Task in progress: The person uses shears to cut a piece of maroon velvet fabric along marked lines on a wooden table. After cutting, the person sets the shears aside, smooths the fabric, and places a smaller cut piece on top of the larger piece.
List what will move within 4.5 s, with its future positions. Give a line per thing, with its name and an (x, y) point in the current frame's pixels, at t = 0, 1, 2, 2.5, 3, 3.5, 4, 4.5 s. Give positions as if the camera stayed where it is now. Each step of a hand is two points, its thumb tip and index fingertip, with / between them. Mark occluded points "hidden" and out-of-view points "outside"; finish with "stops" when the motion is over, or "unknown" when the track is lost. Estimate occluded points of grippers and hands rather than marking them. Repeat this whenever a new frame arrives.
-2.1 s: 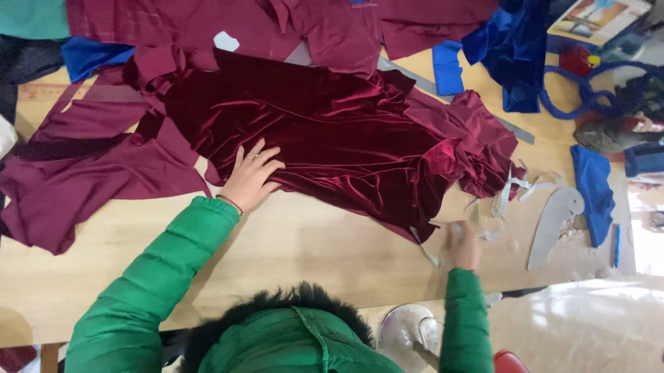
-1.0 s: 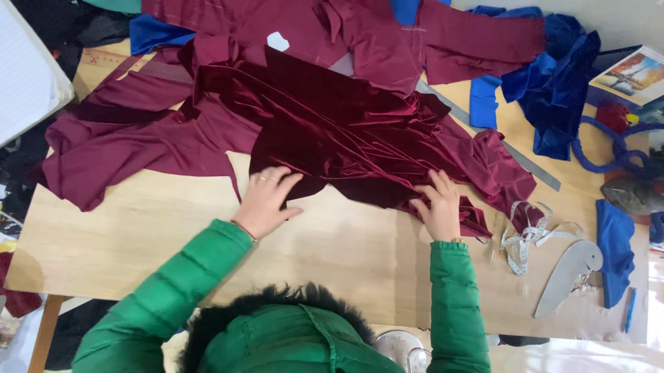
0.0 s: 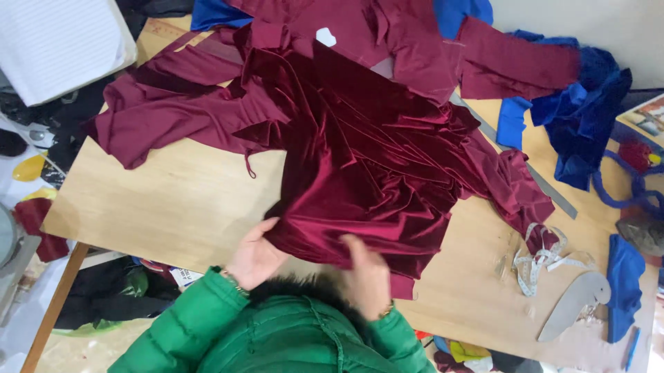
large dark maroon velvet fabric: (348, 166) (354, 102) (345, 96) (342, 127) (352, 173) (353, 172) (350, 163) (353, 154)
left hand: (277, 221)/(292, 213) (265, 44)/(257, 54) (234, 119)/(223, 108) (212, 151)/(202, 138) (196, 225)/(186, 218) (255, 98)/(244, 100) (268, 27)/(266, 29) (253, 166)/(252, 138)
right hand: (322, 270)/(344, 238) (443, 143)/(442, 136) (465, 174)/(480, 160) (477, 226)/(483, 228) (445, 300)/(443, 293) (451, 190)/(450, 181) (443, 146)/(455, 133) (447, 206)/(456, 191)

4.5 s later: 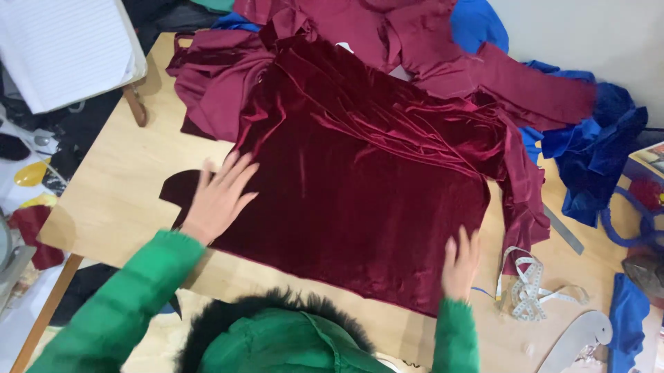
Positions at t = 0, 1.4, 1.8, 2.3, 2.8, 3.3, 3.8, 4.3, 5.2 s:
large dark maroon velvet fabric: (358, 181) (343, 193) (348, 186) (340, 189) (337, 190) (330, 195) (329, 197) (336, 192) (344, 198)
left hand: (255, 193)/(255, 166) (207, 104)/(188, 81) (252, 105)/(243, 96) (230, 103)/(220, 88) (211, 241)/(200, 206) (199, 240)/(187, 205) (181, 208)/(162, 190) (246, 94)/(248, 89) (283, 77)/(277, 89)
right hand: (452, 243)/(462, 228) (434, 311)/(452, 299) (433, 218)/(445, 202) (443, 174)/(454, 161) (428, 304)/(448, 292) (418, 316)/(440, 306) (426, 319)/(448, 312) (458, 251)/(470, 242) (479, 185)/(485, 184)

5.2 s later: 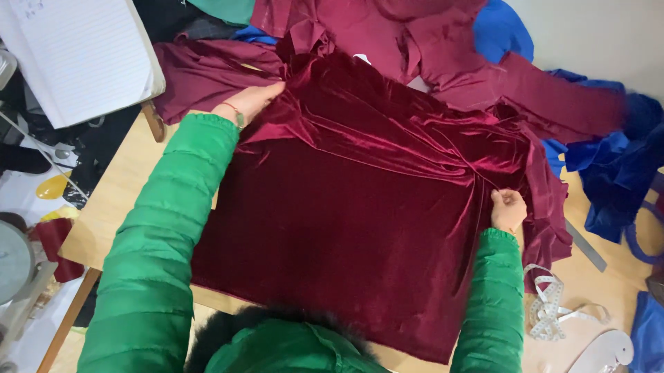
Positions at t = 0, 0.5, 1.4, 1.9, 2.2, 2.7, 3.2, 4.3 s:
small maroon sleeve piece with chalk lines: (456, 75) (456, 75) (456, 75) (456, 75) (456, 75) (454, 63) (455, 67) (470, 77)
left hand: (293, 80)/(286, 91) (277, 76)/(277, 48) (226, 242)/(210, 208) (206, 245)/(190, 209) (176, 228)/(161, 197) (165, 226)/(152, 201) stops
right hand: (493, 191)/(501, 190) (516, 200)/(519, 200) (442, 292)/(462, 278) (448, 308)/(473, 298) (456, 215)/(475, 197) (444, 98)/(451, 92) (446, 97)/(451, 96) (494, 58)/(491, 59)

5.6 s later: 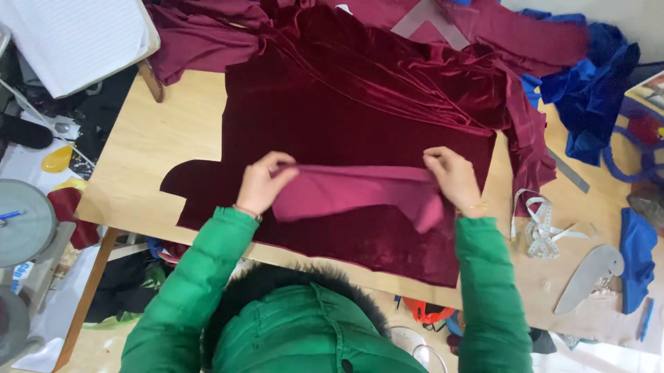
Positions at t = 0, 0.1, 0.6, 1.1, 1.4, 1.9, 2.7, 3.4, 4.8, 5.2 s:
small maroon sleeve piece with chalk lines: (358, 192) (351, 180) (361, 178) (362, 178) (360, 176) (366, 183) (427, 120) (348, 174) (350, 169) (350, 164)
left hand: (297, 172)/(295, 160) (281, 157)/(274, 135) (297, 199)/(294, 196) (297, 197)/(294, 196) (298, 181)/(299, 181) (294, 171)/(296, 168) (271, 67)/(284, 58) (227, 195)/(227, 181) (247, 187)/(247, 183) (250, 164)/(249, 164)
right hand: (426, 159)/(423, 152) (420, 164)/(424, 155) (401, 214)/(402, 204) (402, 211)/(404, 201) (386, 209)/(396, 193) (430, 198)/(422, 184) (579, 176)/(574, 165) (433, 247)/(443, 238) (417, 232)/(430, 237) (439, 224)/(438, 230)

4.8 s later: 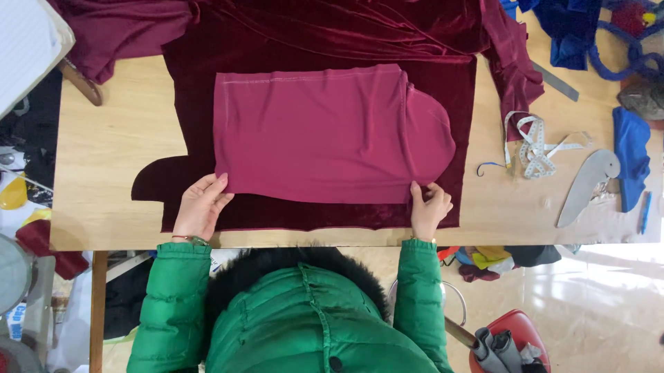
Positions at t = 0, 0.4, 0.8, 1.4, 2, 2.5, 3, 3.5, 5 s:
small maroon sleeve piece with chalk lines: (330, 135) (329, 130) (323, 136) (325, 149) (321, 144) (323, 147) (323, 154) (311, 151) (310, 145)
left hand: (227, 179)/(226, 175) (223, 154)/(222, 153) (196, 169)/(189, 166) (213, 195)/(204, 186) (197, 175)/(183, 166) (193, 180)/(183, 170) (221, 97)/(210, 90) (201, 70)/(191, 70) (390, 229)/(388, 212)
right hand: (413, 183)/(427, 185) (434, 170)/(434, 175) (438, 186)/(444, 186) (416, 202)/(423, 192) (423, 200)/(425, 192) (410, 205)/(411, 200) (423, 123)/(429, 116) (415, 107)/(422, 105) (441, 133)/(445, 128)

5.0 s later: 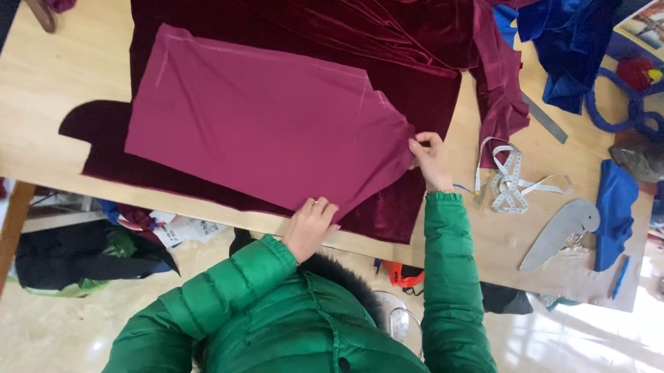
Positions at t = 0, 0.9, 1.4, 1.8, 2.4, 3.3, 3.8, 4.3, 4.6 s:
small maroon sleeve piece with chalk lines: (270, 122) (274, 126) (274, 127) (277, 129) (274, 132) (274, 132) (273, 130) (277, 137) (275, 138)
left hand: (336, 228)/(335, 208) (346, 219)/(340, 219) (353, 224)/(352, 211) (391, 245)/(400, 212) (351, 255)/(354, 238) (326, 256)/(327, 240) (305, 244)/(303, 236) (154, 112)/(157, 104) (188, 48)/(182, 31)
right hand: (410, 140)/(416, 136) (420, 172)/(424, 158) (402, 235)/(410, 211) (406, 238)/(419, 215) (419, 233)/(434, 214) (373, 229)/(370, 216) (375, 83)/(376, 76) (368, 90)/(374, 86) (376, 80)/(382, 75)

